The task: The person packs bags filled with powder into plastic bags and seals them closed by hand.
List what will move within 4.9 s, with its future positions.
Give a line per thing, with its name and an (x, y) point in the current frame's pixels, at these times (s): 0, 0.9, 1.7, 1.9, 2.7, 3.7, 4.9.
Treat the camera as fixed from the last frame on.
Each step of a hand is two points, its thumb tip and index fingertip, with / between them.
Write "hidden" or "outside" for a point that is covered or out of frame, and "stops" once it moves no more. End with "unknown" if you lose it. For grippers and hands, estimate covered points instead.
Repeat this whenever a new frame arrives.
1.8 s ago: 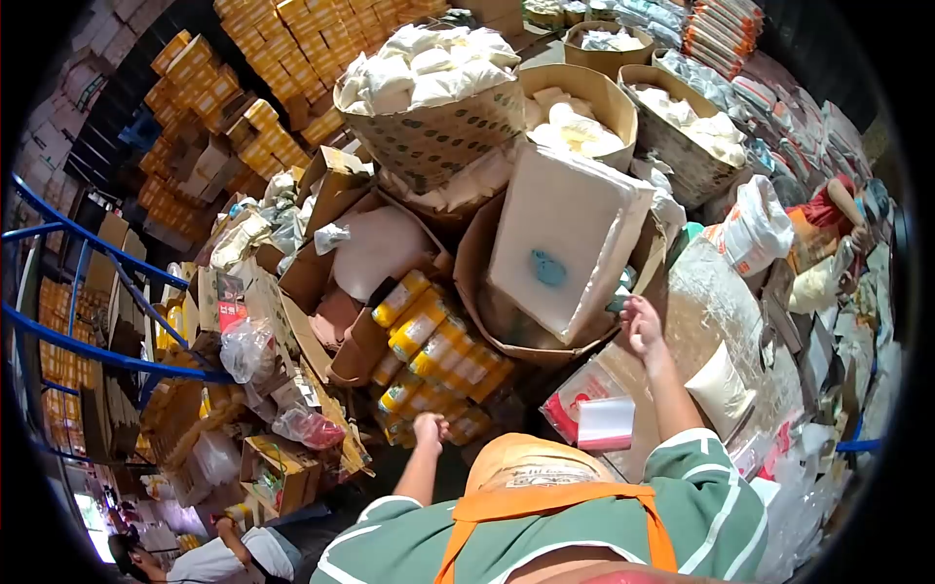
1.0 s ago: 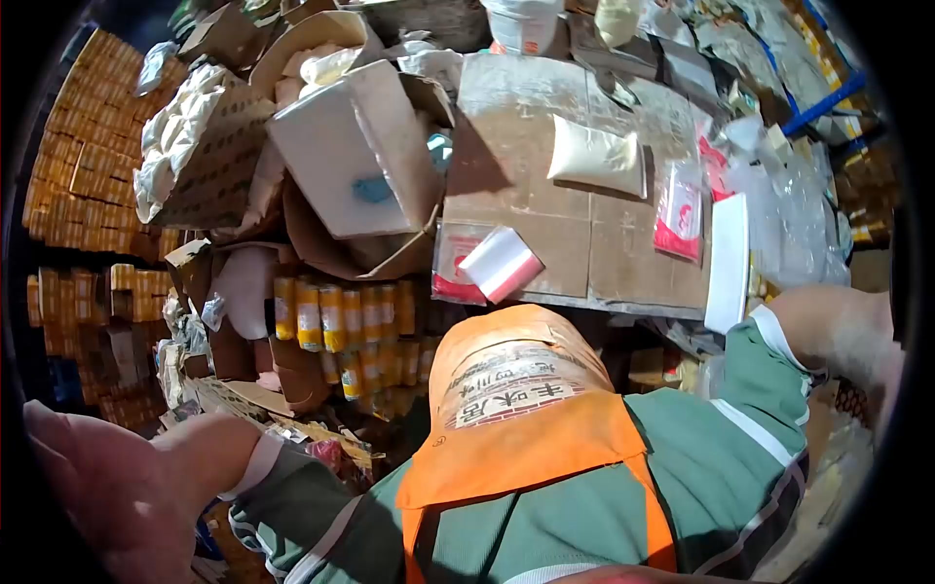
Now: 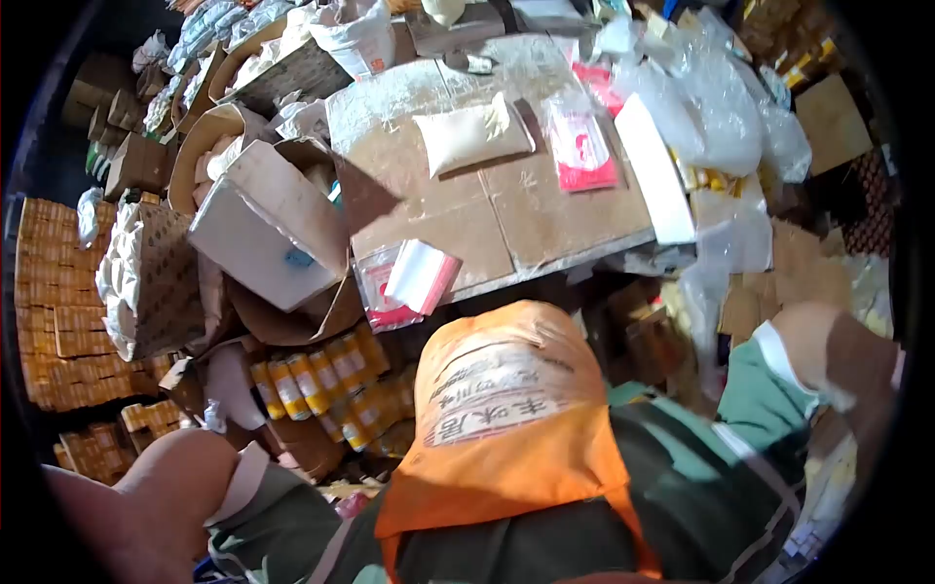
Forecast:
stack of small zip bags with red strips: (421, 277) (421, 277) (421, 277) (421, 277) (426, 278) (414, 267) (486, 267)

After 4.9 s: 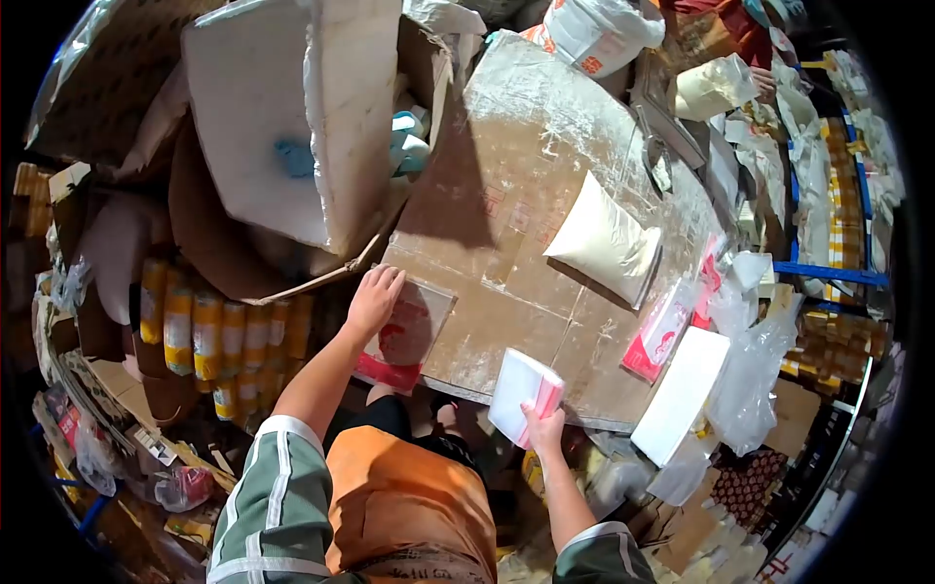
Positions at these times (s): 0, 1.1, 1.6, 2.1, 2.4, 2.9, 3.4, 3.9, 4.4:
stack of small zip bags with red strips: (524, 397) (569, 384) (612, 382) (627, 428) (713, 441) (759, 558) hidden outside outside
clear packaging bag with pink print: (405, 333) (451, 358) (539, 403) (544, 488) (603, 578) outside outside (670, 578) outside
left hand: (392, 294)/(401, 272) (437, 358)/(439, 347) (548, 466)/(549, 457) (582, 502)/(580, 502) (704, 547)/(715, 545) unknown
right hand: (523, 403)/(536, 406) (579, 399)/(587, 380) (613, 409)/(615, 375) (617, 470)/(621, 439) (683, 489)/(692, 454) outside/(733, 572) unknown

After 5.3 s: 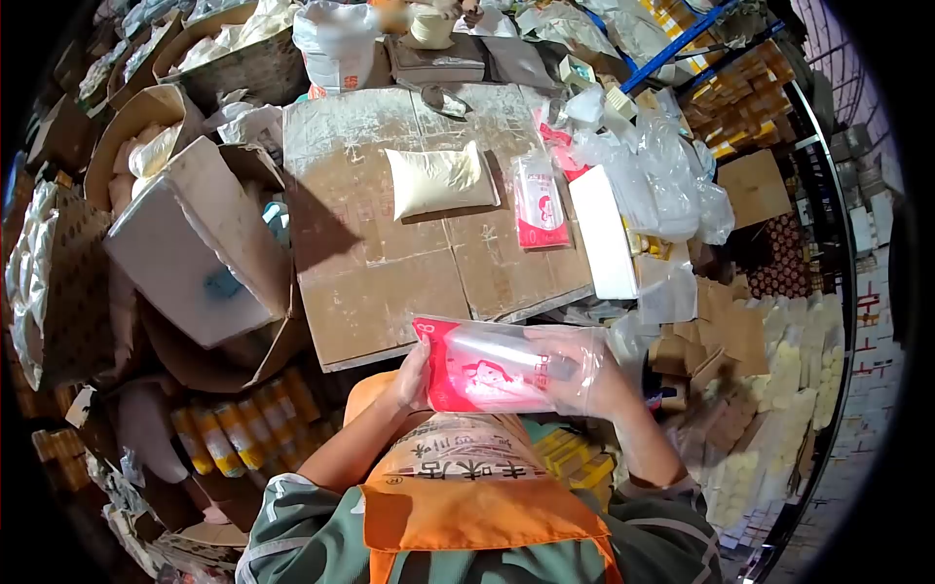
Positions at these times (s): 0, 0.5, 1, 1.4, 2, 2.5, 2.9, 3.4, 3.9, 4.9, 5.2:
stack of small zip bags with red strips: (504, 362) (518, 360) (497, 324) (585, 260) (622, 131) hidden hidden hidden hidden hidden hidden
clear packaging bag with pink print: (504, 368) (524, 360) (496, 327) (556, 275) (594, 138) stops
large clear zip bag: (666, 289) (666, 289) (666, 289) (666, 289) (666, 289) (666, 289) (667, 279) (575, 259) (477, 251) (460, 253) (385, 358)
left hand: (424, 333)/(467, 331) (454, 322)/(482, 308) (467, 321)/(483, 318) (563, 276)/(566, 265) (525, 294)/(525, 295) (534, 301)/(533, 304) (582, 283)/(577, 288) (556, 247)/(560, 257) (509, 281)/(504, 286) (419, 295)/(425, 296) (404, 408)/(411, 407)
right hand: (528, 379)/(534, 343) (563, 373)/(546, 348) (625, 313)/(601, 307) (594, 276)/(597, 270) (638, 142)/(644, 143) (644, 289)/(667, 273) (652, 289)/(651, 290) (587, 286)/(585, 286) (525, 272)/(516, 266) (498, 246)/(489, 240) (437, 207)/(426, 182)

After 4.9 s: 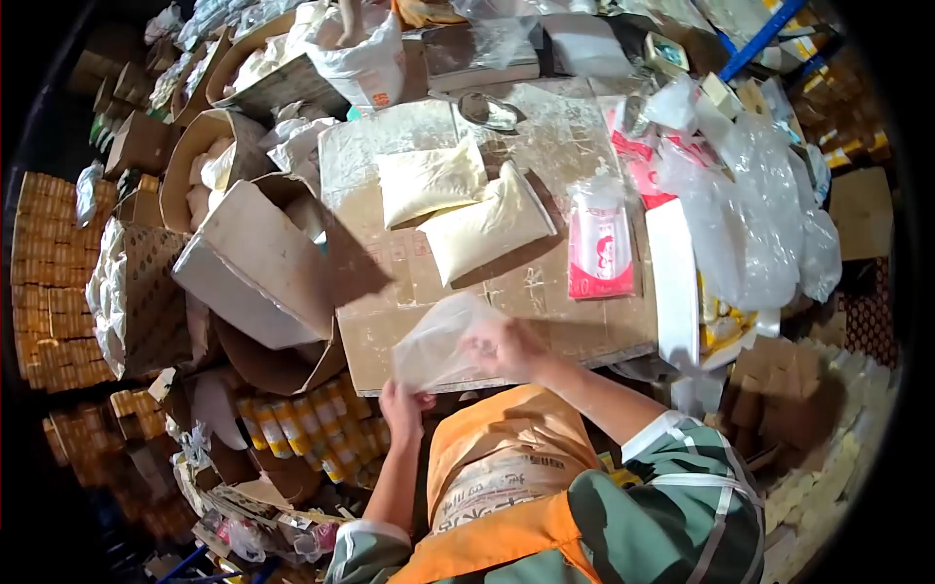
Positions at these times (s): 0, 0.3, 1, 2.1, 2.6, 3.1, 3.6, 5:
large clear zip bag: (446, 345) (383, 413) (406, 417) (442, 396) (386, 374) (309, 267) (384, 240) (436, 254)
bag of cream-colored powder: (486, 225) (486, 225) (508, 263) (521, 282) (491, 297) (478, 307) (471, 319) (475, 325)
left hand: (405, 378)/(413, 378) (387, 464)/(394, 464) (409, 458)/(415, 457) (427, 442)/(434, 439) (349, 416)/(362, 421) (340, 301)/(340, 290) (431, 269)/(428, 268) (431, 294)/(429, 291)
right hand: (474, 355)/(469, 344) (474, 248)/(459, 221) (532, 276)/(540, 235) (544, 273)/(532, 257) (489, 293)/(520, 272) (481, 298)/(482, 289) (456, 302)/(455, 279) (475, 282)/(477, 282)

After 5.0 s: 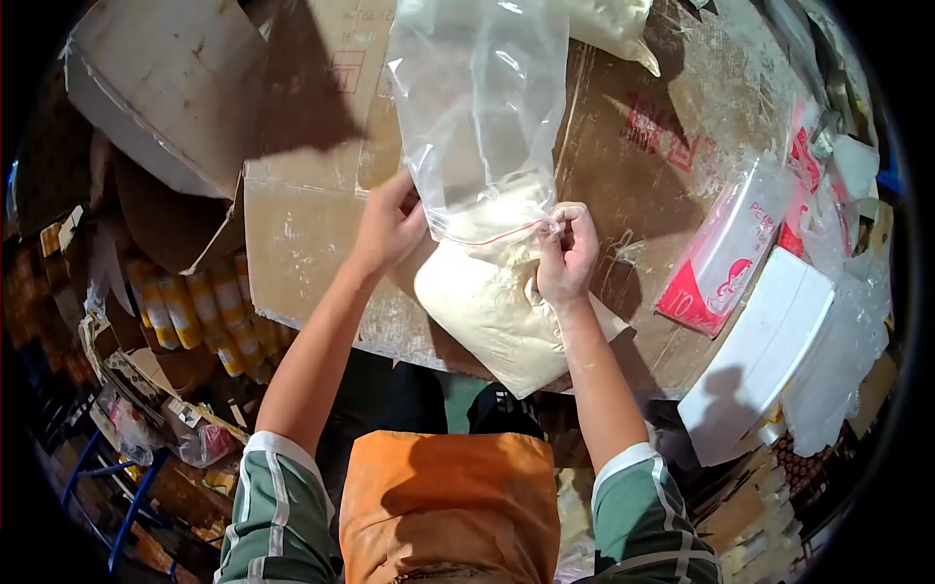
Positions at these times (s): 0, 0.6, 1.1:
large clear zip bag: (479, 117) (466, 114) (514, 124)
bag of cream-colored powder: (500, 292) (506, 284) (544, 299)
left hand: (436, 194)/(435, 184) (423, 294)/(428, 256) (494, 286)/(521, 258)
right hand: (547, 218)/(551, 221) (568, 216)/(564, 194) (547, 258)/(546, 216)

